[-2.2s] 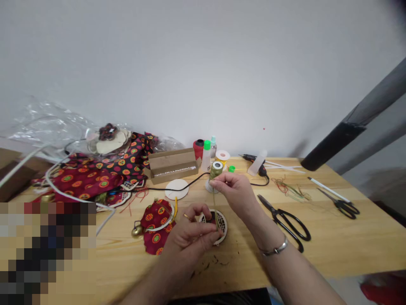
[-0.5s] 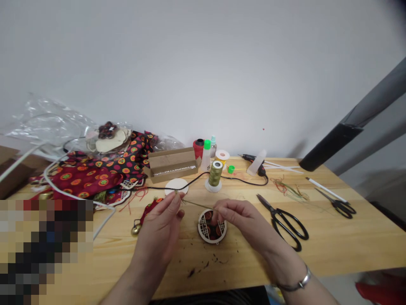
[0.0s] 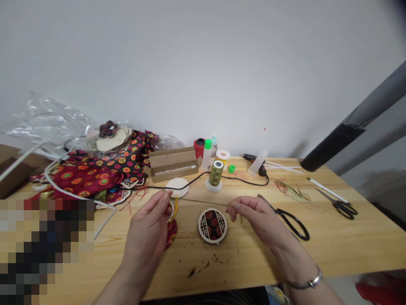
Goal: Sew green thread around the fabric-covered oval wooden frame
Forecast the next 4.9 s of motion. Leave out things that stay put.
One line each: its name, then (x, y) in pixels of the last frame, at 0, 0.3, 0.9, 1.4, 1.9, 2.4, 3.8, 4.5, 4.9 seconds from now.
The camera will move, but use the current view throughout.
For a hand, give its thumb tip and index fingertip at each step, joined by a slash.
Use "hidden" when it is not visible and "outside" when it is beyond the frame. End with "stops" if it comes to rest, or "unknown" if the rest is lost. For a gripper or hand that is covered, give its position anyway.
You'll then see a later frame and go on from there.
green thread strands: (199, 201) (200, 200) (204, 207) (206, 214) (217, 219) (215, 222) (210, 225) (213, 223) (215, 223)
left hand: (172, 192)/(171, 192) (167, 192)/(164, 192) (172, 206)/(170, 211) (207, 217)/(219, 203) (217, 226)/(228, 217) (215, 228)/(223, 231) (214, 223)/(219, 223) (218, 227)/(224, 227) (217, 226)/(225, 225)
right hand: (232, 203)/(233, 219) (237, 202)/(239, 216) (241, 203)/(244, 216) (221, 216)/(222, 232) (221, 220)/(219, 236) (220, 221)/(220, 237) (210, 227)/(203, 214) (215, 221)/(216, 222) (218, 220)/(220, 223)

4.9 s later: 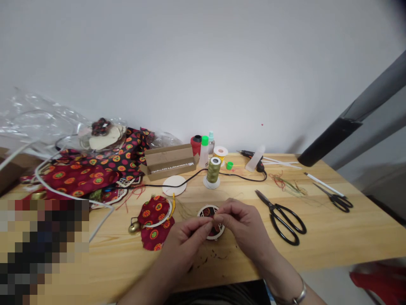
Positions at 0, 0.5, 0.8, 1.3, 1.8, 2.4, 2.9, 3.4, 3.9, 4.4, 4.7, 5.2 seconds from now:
green thread strands: (213, 220) (209, 222) (212, 222) (211, 224) (212, 223) (201, 227) (200, 227) (200, 228) (202, 228) (204, 227) (203, 227) (198, 229)
large black scissors: (280, 215) (280, 215) (280, 215) (280, 215) (280, 215) (275, 212) (276, 215) (246, 251) (233, 241) (232, 239) (233, 240) (231, 247)
left hand: (214, 223)/(222, 221) (192, 206)/(202, 191) (213, 214)/(222, 210) (218, 222)/(220, 226) (218, 222)/(216, 229) (208, 213)/(208, 216) (207, 212)/(206, 214) (207, 211)/(207, 213) (211, 221)/(215, 220) (210, 221)/(219, 222) (209, 222)/(218, 222) (204, 215)/(207, 216)
right hand: (215, 216)/(217, 220) (213, 221)/(214, 226) (215, 221)/(214, 227) (215, 221)/(213, 225) (215, 220)/(212, 224) (280, 213)/(277, 208) (286, 222)/(280, 212) (253, 284)/(241, 259) (228, 264)/(226, 244) (223, 259)/(226, 247) (224, 257)/(229, 254) (222, 273)/(230, 268)

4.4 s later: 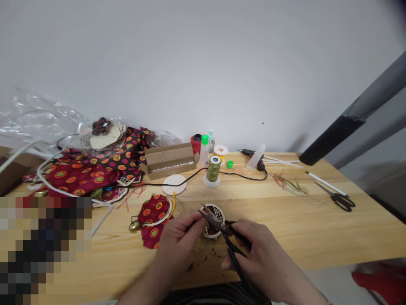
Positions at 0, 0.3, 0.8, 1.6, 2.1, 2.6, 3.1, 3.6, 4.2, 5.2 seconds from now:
green thread strands: (203, 225) (203, 225) (198, 227) (199, 227) (198, 225) (198, 226) (201, 224) (197, 233) (202, 223) (203, 218)
large black scissors: (232, 238) (232, 239) (230, 245) (241, 242) (264, 212) (269, 212) (268, 216) stops
left hand: (209, 220)/(218, 221) (209, 221)/(217, 220) (203, 214)/(206, 215) (204, 211)/(201, 220) (199, 208)/(195, 215) (199, 208)/(196, 215) (203, 209)/(200, 217) (208, 210)/(206, 218) (204, 209)/(204, 219) (206, 209)/(207, 216)
right hand: (222, 258)/(226, 246) (223, 256)/(229, 252) (221, 271)/(230, 267) (236, 262)/(227, 256) (263, 214)/(264, 219) (273, 218)/(274, 221) (249, 212)/(245, 214) (199, 235)/(194, 232) (207, 225)/(205, 233) (207, 215)/(205, 214)

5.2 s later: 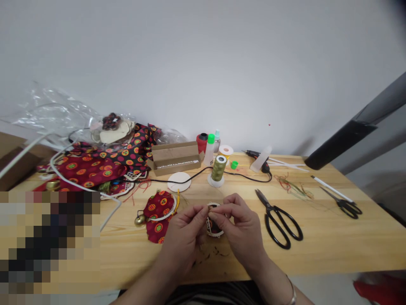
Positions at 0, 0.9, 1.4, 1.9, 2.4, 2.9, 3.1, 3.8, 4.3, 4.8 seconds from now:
green thread strands: (209, 215) (212, 216) (213, 211) (215, 213) (204, 210) (198, 211) (194, 209) (197, 214) (198, 199) (202, 182)
left hand: (212, 207)/(212, 214) (213, 214)/(212, 229) (214, 212)/(217, 227) (220, 219)/(220, 226) (204, 208)/(208, 210) (198, 206)/(202, 206) (195, 203)/(198, 207) (178, 249)/(184, 266) (177, 252)/(183, 272) (179, 235)/(179, 258)
right hand: (212, 213)/(211, 212) (212, 218)/(208, 209) (216, 211)/(217, 215) (216, 207)/(217, 211) (223, 195)/(215, 189) (201, 216)/(186, 212) (199, 220)/(186, 223) (209, 189)/(204, 195) (213, 161)/(213, 172) (228, 128)/(225, 136)

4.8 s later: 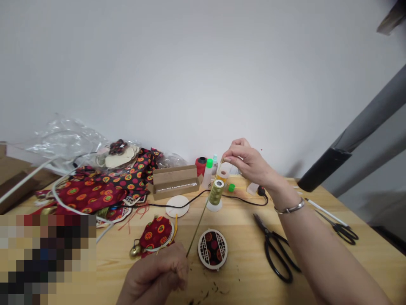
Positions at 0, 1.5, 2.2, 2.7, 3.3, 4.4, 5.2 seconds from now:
green thread strands: (204, 209) (202, 246) (210, 262) (215, 261) (217, 260) (215, 260) (216, 254)
left hand: (182, 265)/(181, 293) (153, 219)/(156, 211) (199, 248)/(213, 234) (217, 256)/(226, 253) (218, 259)/(225, 262) (219, 260)/(224, 268) (216, 253)/(220, 257)
right hand: (226, 158)/(224, 165) (247, 247)/(253, 267) (225, 260)/(227, 280) (221, 262)/(220, 279) (224, 255)/(220, 263) (220, 254)/(218, 263) (244, 228)/(239, 222)

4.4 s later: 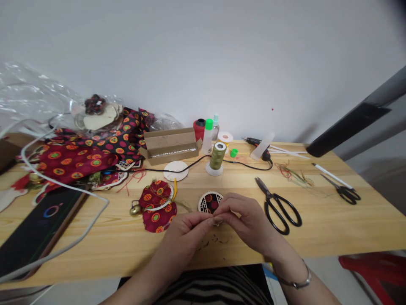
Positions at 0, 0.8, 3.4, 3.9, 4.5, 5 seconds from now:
green thread strands: (213, 219) (214, 214) (205, 223) (212, 223) (209, 217) (213, 215)
left hand: (217, 219)/(222, 225) (214, 213)/(218, 215) unknown
right hand: (218, 214)/(216, 221) (245, 190)/(239, 185) (297, 40)/outside unknown

